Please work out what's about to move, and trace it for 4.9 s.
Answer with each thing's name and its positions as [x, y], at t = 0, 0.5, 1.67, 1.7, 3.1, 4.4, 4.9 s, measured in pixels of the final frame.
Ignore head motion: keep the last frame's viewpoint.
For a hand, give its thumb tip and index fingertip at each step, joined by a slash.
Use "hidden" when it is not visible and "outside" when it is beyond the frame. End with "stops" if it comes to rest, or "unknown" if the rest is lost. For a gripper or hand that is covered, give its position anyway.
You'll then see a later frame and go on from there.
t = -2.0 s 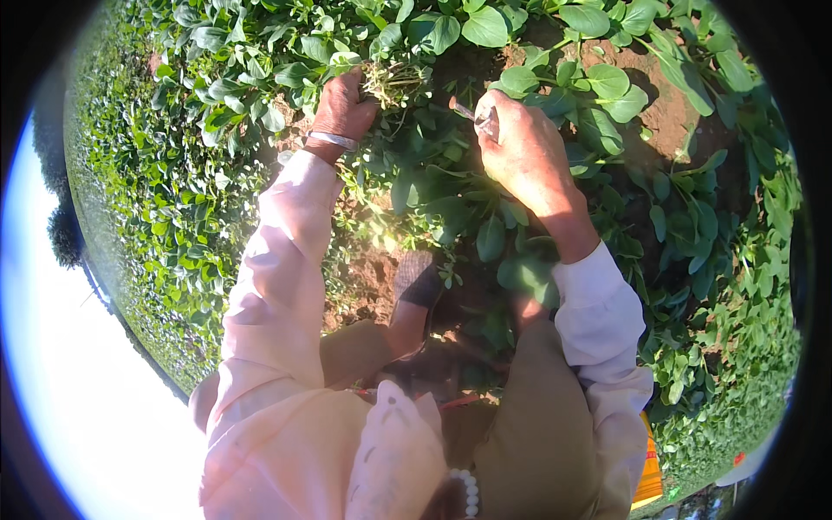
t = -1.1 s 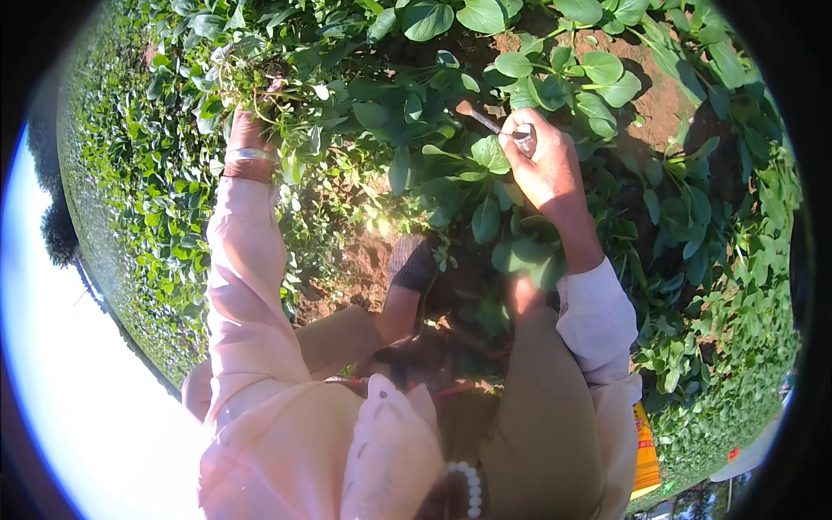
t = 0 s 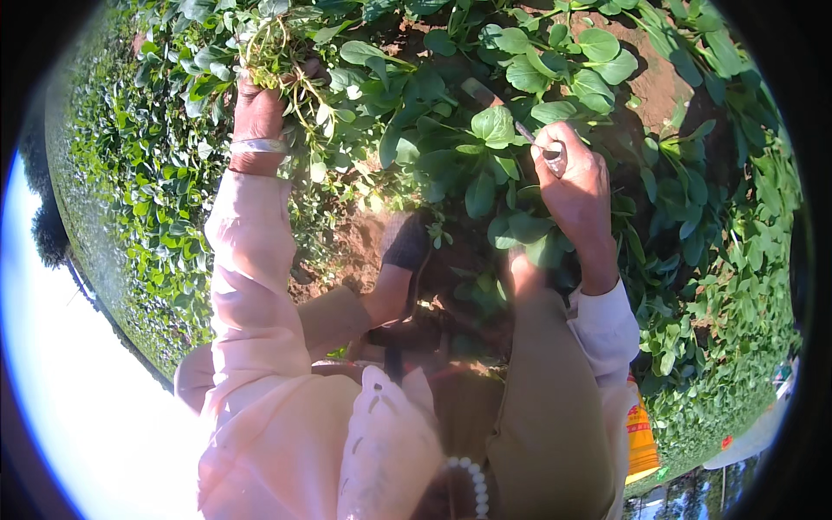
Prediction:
small metal hand hoe: [517, 126] [522, 155] [459, 141] [473, 125] [497, 166] [445, 163] [460, 143]
bunch of leafy weeds: [279, 71] [458, 84] [249, 100] [259, 106] [428, 132] [383, 150] [352, 131]
left hand: [293, 72]/[296, 51] [440, 92]/[437, 82] [249, 83]/[271, 64] [253, 89]/[274, 71] [403, 148]/[408, 125] [363, 145]/[351, 122] [351, 150]/[343, 149]
right hand: [538, 155]/[543, 145] [525, 162]/[532, 157] [483, 156]/[493, 153] [490, 146]/[499, 146] [514, 183]/[514, 174] [455, 174]/[456, 164] [465, 153]/[471, 145]

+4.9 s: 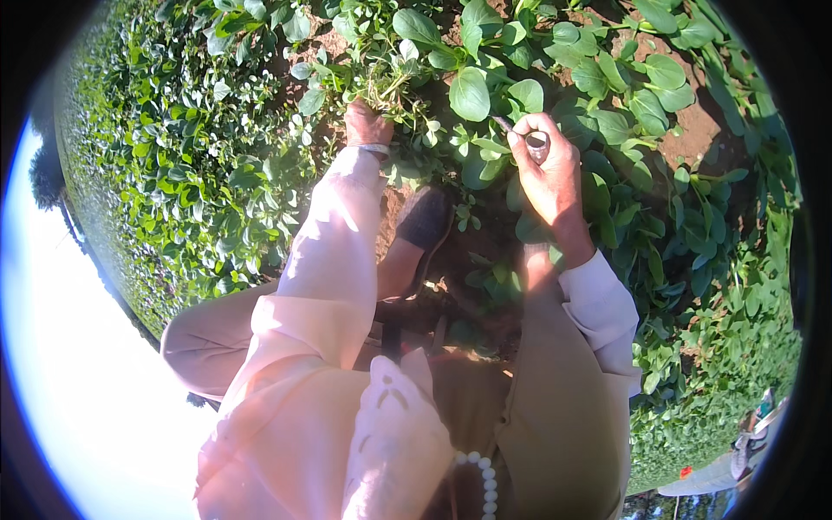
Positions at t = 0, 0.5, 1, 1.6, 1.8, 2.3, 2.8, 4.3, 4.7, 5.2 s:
small metal hand hoe: [512, 130] [478, 117] [511, 122] [501, 110] [495, 100] [482, 87] [497, 84] [480, 134] [466, 133] [527, 201]
bunch of leafy weeds: [390, 94] [404, 97] [367, 95] [419, 66] [427, 61] [420, 62] [349, 77] [415, 161] [424, 152] [381, 148]
left hand: [385, 113]/[377, 110] [387, 105]/[384, 100] [365, 103]/[370, 100] [389, 70]/[390, 47] [398, 65]/[406, 20] [399, 49]/[392, 42] [343, 94]/[342, 82] [374, 174]/[386, 157] [392, 138]/[401, 113] [352, 159]/[367, 133]
right hand: [514, 140]/[523, 134] [470, 122]/[479, 112] [505, 127]/[513, 120] [486, 111]/[494, 91] [487, 104]/[493, 83] [472, 83]/[477, 71] [482, 85]/[489, 67] [501, 160]/[505, 150] [472, 138]/[476, 128] [548, 229]/[548, 214]

